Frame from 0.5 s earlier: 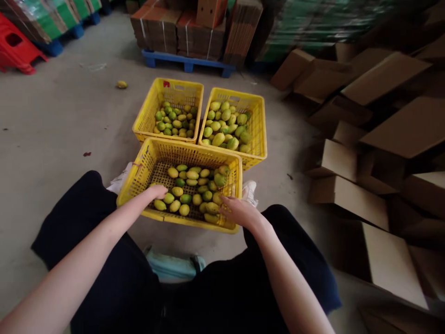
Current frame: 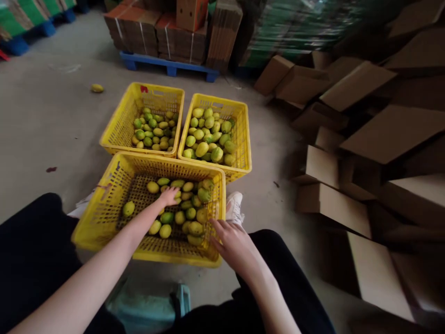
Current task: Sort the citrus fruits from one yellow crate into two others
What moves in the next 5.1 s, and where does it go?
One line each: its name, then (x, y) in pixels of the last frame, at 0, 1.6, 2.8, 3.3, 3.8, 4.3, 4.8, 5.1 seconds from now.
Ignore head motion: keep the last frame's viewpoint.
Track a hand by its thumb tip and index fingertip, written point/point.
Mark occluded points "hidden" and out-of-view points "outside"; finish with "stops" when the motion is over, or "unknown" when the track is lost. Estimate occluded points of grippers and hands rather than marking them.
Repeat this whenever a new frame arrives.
large bumpy yellow-green citrus: hidden (166, 177) (280, 215) (256, 209) (251, 209) (241, 207) (223, 202) (223, 207)
left hand: (176, 205)/(180, 194) (165, 181)/(168, 184) (203, 197)/(203, 188) (205, 203)/(211, 194) (168, 198)/(165, 194) (190, 192)/(184, 186) (179, 190)/(178, 189) (185, 192)/(182, 188)

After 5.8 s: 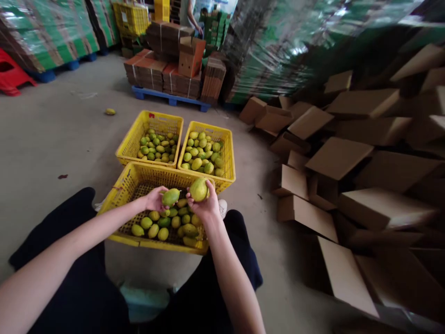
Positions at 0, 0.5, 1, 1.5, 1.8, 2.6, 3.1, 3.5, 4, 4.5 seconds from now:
large bumpy yellow-green citrus: (199, 190) (182, 168) (176, 177) (179, 177) (180, 176) (177, 185) (174, 186) (181, 185) (182, 189) (170, 195)
green citrus with yellow patch: (170, 197) (155, 168) (151, 177) (153, 179) (152, 177) (157, 184) (142, 185) (144, 179) (136, 180) (147, 193)
left hand: (169, 190)/(173, 201) (160, 177)/(160, 160) (159, 188)/(154, 167) (160, 191)/(155, 160) (157, 192)/(154, 162) (155, 174)/(158, 175) (139, 170)/(145, 171) (137, 169)/(143, 171) (130, 161)/(140, 159) (150, 173)/(154, 178)
right hand: (207, 178)/(197, 183) (176, 173)/(187, 163) (164, 187)/(181, 169) (166, 185)/(184, 170) (167, 185)/(186, 169) (178, 172)/(174, 173) (182, 171)/(171, 175) (186, 171)/(177, 176) (188, 172)/(177, 178) (178, 179)/(171, 185)

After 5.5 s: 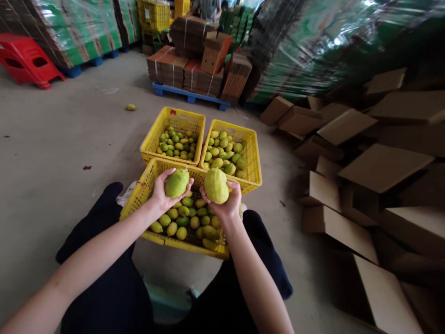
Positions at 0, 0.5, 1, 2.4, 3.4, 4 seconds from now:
green citrus with yellow patch: (177, 183) (177, 181) (178, 179) (193, 174) (176, 174) (174, 177)
left hand: (176, 171)/(183, 169) (176, 173)/(188, 169) (176, 167)/(186, 166) (192, 183)/(189, 160) (175, 161)/(182, 163) (170, 161)/(186, 163)
right hand: (226, 182)/(213, 175) (223, 183)/(210, 177) (219, 178)/(213, 176) (207, 187)/(225, 167) (225, 177)/(214, 175) (224, 175)/(210, 174)

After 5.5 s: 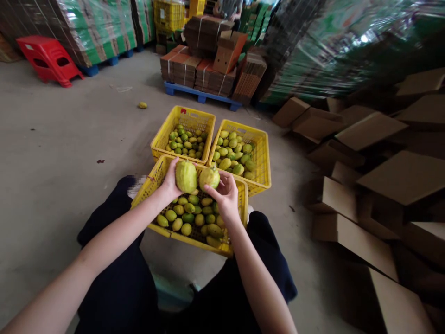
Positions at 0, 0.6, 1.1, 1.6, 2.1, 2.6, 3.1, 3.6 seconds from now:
large bumpy yellow-green citrus: (186, 176) (185, 168) (184, 174) (168, 163) (151, 163) (170, 204) (204, 196) hidden
green citrus with yellow patch: (209, 178) (223, 183) (222, 188) (184, 218) (183, 211) hidden hidden hidden
left hand: (178, 158)/(194, 161) (178, 152)/(191, 157) (182, 157)/(195, 156) (163, 154)/(173, 149) (146, 156)/(155, 151) (174, 197)/(175, 197) (218, 191)/(214, 191) (181, 215)/(180, 210)
right hand: (205, 185)/(215, 174) (230, 171)/(219, 176) (230, 172)/(216, 176) (181, 196)/(185, 192) (186, 197)/(190, 198) (198, 231)/(200, 226) (222, 247)/(215, 243) (216, 244)/(213, 244)

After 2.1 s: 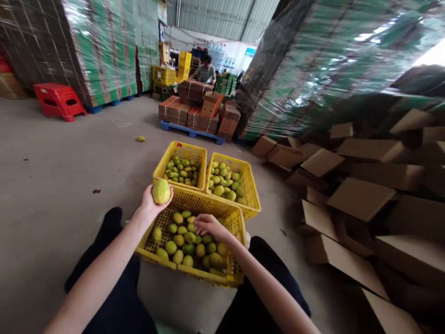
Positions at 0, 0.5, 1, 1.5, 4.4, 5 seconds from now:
large bumpy yellow-green citrus: (161, 191) (174, 233) (206, 223) hidden hidden hidden
oval pale yellow-green citrus: hidden hidden hidden hidden (228, 222) (231, 204)
left hand: (156, 185)/(164, 181) (178, 225)/(178, 225) (219, 217)/(214, 218) (182, 245)/(180, 240) unknown
right hand: (193, 223)/(195, 224) (202, 260)/(203, 256) (228, 277)/(219, 274) (222, 274)/(218, 275) (228, 212)/(225, 215) (226, 212)/(230, 196)

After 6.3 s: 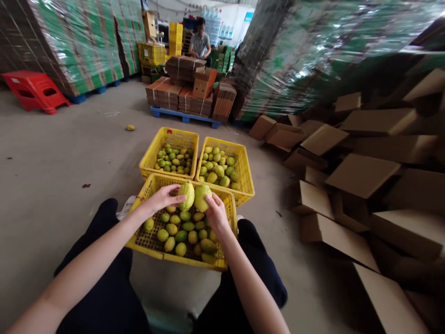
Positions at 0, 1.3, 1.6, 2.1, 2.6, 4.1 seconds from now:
oval pale yellow-green citrus: (202, 198) (198, 194) (199, 201) (187, 194) (176, 188) (173, 194)
elongated yellow-green citrus: (186, 196) (184, 189) (180, 195) (185, 200) (188, 201) (198, 201)
left hand: (188, 197)/(188, 191) (185, 188)/(186, 186) (185, 186)/(187, 192) (184, 189)/(191, 185) (181, 184)/(182, 182) (173, 181)/(180, 184)
right hand: (205, 195)/(203, 195) (206, 193)/(204, 187) (202, 195)/(194, 199) (183, 204)/(183, 192) (180, 209)/(188, 191) (202, 191)/(196, 193)

